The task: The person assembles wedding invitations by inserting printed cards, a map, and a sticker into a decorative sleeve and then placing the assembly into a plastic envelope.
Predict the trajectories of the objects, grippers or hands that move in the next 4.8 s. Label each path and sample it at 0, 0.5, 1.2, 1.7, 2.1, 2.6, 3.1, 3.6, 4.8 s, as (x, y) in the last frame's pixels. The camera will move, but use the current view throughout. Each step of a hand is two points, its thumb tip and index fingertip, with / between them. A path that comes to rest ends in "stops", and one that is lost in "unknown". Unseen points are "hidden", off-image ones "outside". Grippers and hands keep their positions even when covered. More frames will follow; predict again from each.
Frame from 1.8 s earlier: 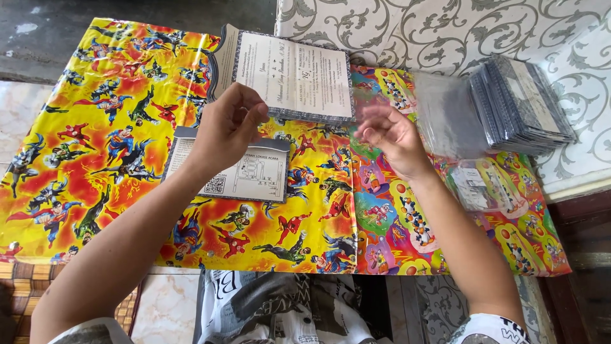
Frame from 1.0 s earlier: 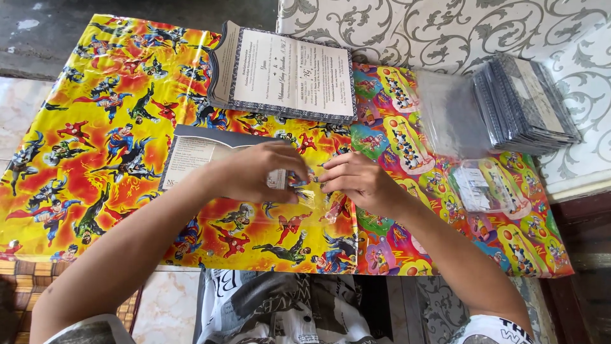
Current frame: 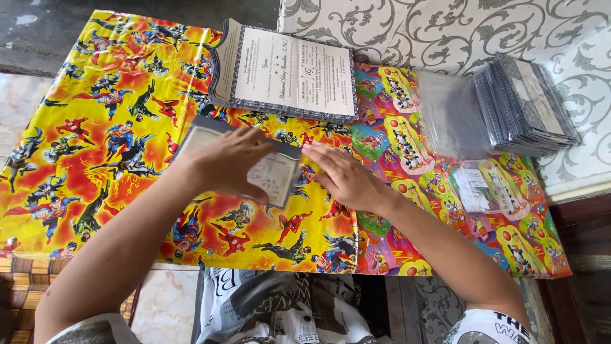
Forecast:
folded navy and cream wedding invitation: (237, 162) (279, 155) (286, 157) (348, 171) (368, 148) (386, 167) stops
left hand: (270, 210)/(273, 153) (275, 233)/(287, 172) (306, 223)/(300, 170) (300, 192)/(292, 171) (305, 179)/(304, 161) (311, 174)/(290, 161) (308, 172)/(307, 163) (307, 173)/(306, 153) (306, 163)/(302, 148)
right hand: (312, 178)/(301, 153) (358, 153)/(337, 154) (328, 163)/(331, 144) (388, 149)/(376, 142) (400, 126)/(397, 113) (401, 137)/(406, 113) (318, 171)/(314, 171) (323, 163)/(313, 158) (324, 175)/(308, 172)

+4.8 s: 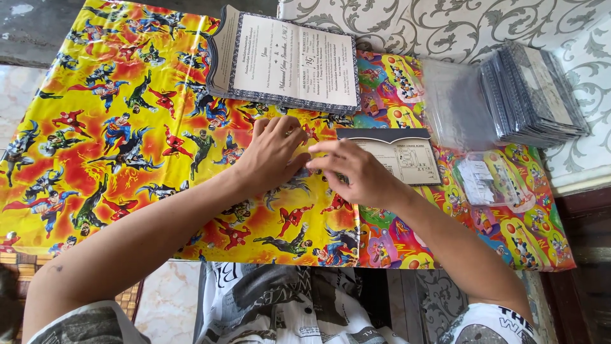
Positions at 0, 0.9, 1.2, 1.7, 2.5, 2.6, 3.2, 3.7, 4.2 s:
folded navy and cream wedding invitation: (388, 157) (388, 157) (388, 157) (388, 157) (392, 163) (393, 164) (384, 139) (388, 128) (389, 147)
left hand: (307, 156)/(302, 141) (301, 165)/(302, 160) (301, 159)/(304, 156) (303, 146)/(307, 146) (303, 158)/(303, 158) (303, 158)/(301, 157) (307, 159)/(308, 158) stops
right hand: (324, 169)/(308, 166) (318, 184)/(315, 177) (319, 186)/(313, 175) (333, 183)/(325, 158) (399, 194)/(400, 129) (403, 185)/(407, 134) (411, 146)/(405, 109) (426, 125)/(420, 98) (419, 134)/(413, 112)

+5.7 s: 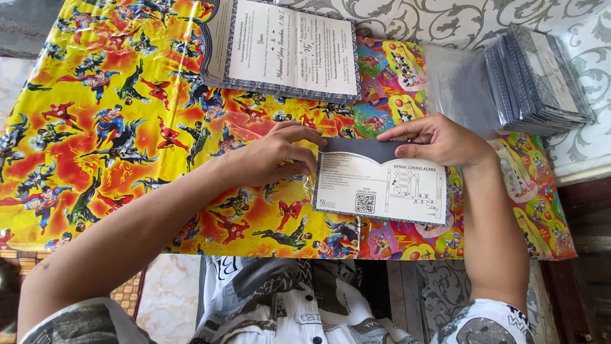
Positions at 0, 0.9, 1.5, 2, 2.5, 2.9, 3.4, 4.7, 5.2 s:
folded navy and cream wedding invitation: (381, 180) (378, 175) (387, 174) (371, 148) (376, 181) (378, 182) (377, 177) (365, 180) (368, 178)
clear plastic envelope: (264, 155) (262, 155) (263, 154) (264, 155) (262, 156) (262, 154) (262, 153) (259, 148) (258, 140)
left hand: (313, 174)/(314, 173) (307, 175)/(306, 151) (303, 162)/(304, 157) (302, 161)/(315, 146) (308, 172)/(306, 155) (309, 165)/(306, 162) (307, 169)/(307, 166) (299, 178)/(299, 174) (298, 179)/(297, 179)
right hand: (397, 154)/(381, 140) (393, 149)/(378, 134) (404, 149)/(387, 132) (404, 132)/(397, 108) (389, 151)/(375, 139) (390, 152)/(374, 141) (389, 148)/(374, 135) (377, 153)/(363, 141) (379, 146)/(364, 135)

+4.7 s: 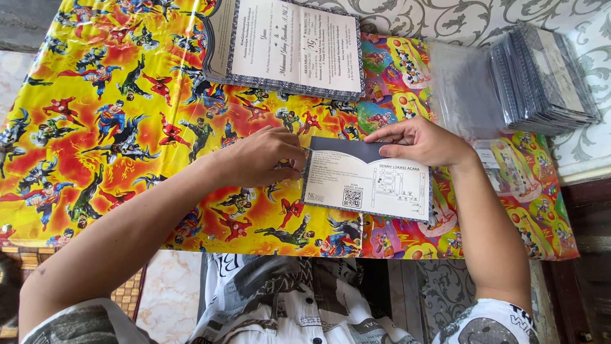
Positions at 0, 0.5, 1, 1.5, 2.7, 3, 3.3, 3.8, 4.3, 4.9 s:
folded navy and cream wedding invitation: (368, 178) (371, 176) (366, 170) (364, 164) (374, 144) (395, 119) (389, 164) (375, 157) stops
clear plastic envelope: (262, 144) (260, 137) (259, 135) (258, 134) (260, 132) (270, 114) (272, 105) (290, 149) (313, 134) (294, 112)
left hand: (301, 175)/(301, 171) (301, 177)/(300, 177) (298, 176)/(299, 172) (296, 180)/(299, 162) (292, 146)/(292, 147) (285, 115)/(284, 115) (269, 92)/(258, 88) (306, 139)/(299, 126) (298, 125)/(274, 80) (251, 86)/(237, 67)
right hand: (380, 151)/(366, 138) (383, 144)/(368, 132) (383, 143)/(370, 130) (381, 138)/(370, 123) (394, 125)/(382, 114) (421, 107)/(409, 92) (408, 143)/(398, 134) (347, 176)/(327, 152) (375, 125)/(376, 120) (375, 120)/(378, 113)

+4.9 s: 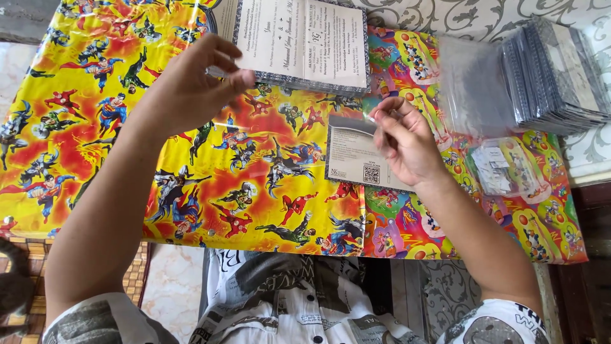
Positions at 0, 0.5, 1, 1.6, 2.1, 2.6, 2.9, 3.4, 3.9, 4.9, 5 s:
folded navy and cream wedding invitation: (378, 154) (378, 154) (378, 154) (378, 154) (379, 157) (386, 135) (546, 125) (514, 84) (442, 82) (404, 92) (403, 94)
clear plastic envelope: (296, 107) (311, 104) (304, 112) (311, 131) (295, 122) (299, 83) (299, 97) (278, 129) (275, 151) (280, 154) (281, 153)
left hand: (252, 80)/(238, 60) (271, 123)/(253, 75) (277, 123)/(254, 60) (307, 182)/(304, 109) (300, 158)/(293, 107) (281, 100)/(276, 102) (282, 101)/(273, 107) (298, 126)/(295, 130) (298, 152)/(304, 144) (311, 148)/(316, 133) (313, 145)/(316, 132)
right hand: (379, 117)/(382, 110) (382, 113)/(389, 89) (356, 143)/(363, 107) (361, 146)/(358, 110) (361, 208)/(359, 129) (401, 149)/(380, 142) (596, 128)/(606, 130) (574, 114)/outside (458, 99)/(494, 68) (424, 107)/(431, 94) (421, 109)/(431, 93)

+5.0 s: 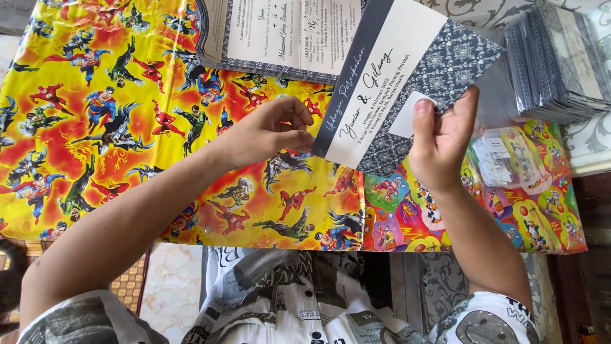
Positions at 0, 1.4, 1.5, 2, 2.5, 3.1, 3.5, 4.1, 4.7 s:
folded navy and cream wedding invitation: (404, 84) (403, 78) (395, 81) (382, 81) (432, 63) (395, 78) (348, 113) (344, 119) (377, 87)
left hand: (310, 139)/(313, 125) (325, 150)/(316, 137) (323, 147)/(316, 134) (318, 135)/(315, 115) (308, 149)/(309, 115) (305, 146)/(289, 86) (304, 155)/(302, 141) (304, 158)/(297, 149) (305, 152)/(311, 138)
right hand: (422, 100)/(433, 83) (407, 108)/(439, 81) (400, 115)/(432, 84) (354, 132)/(363, 134) (385, 117)/(389, 139) (361, 128)/(354, 140) (383, 122)/(373, 134) (379, 128)/(366, 140) (393, 105)/(370, 107)

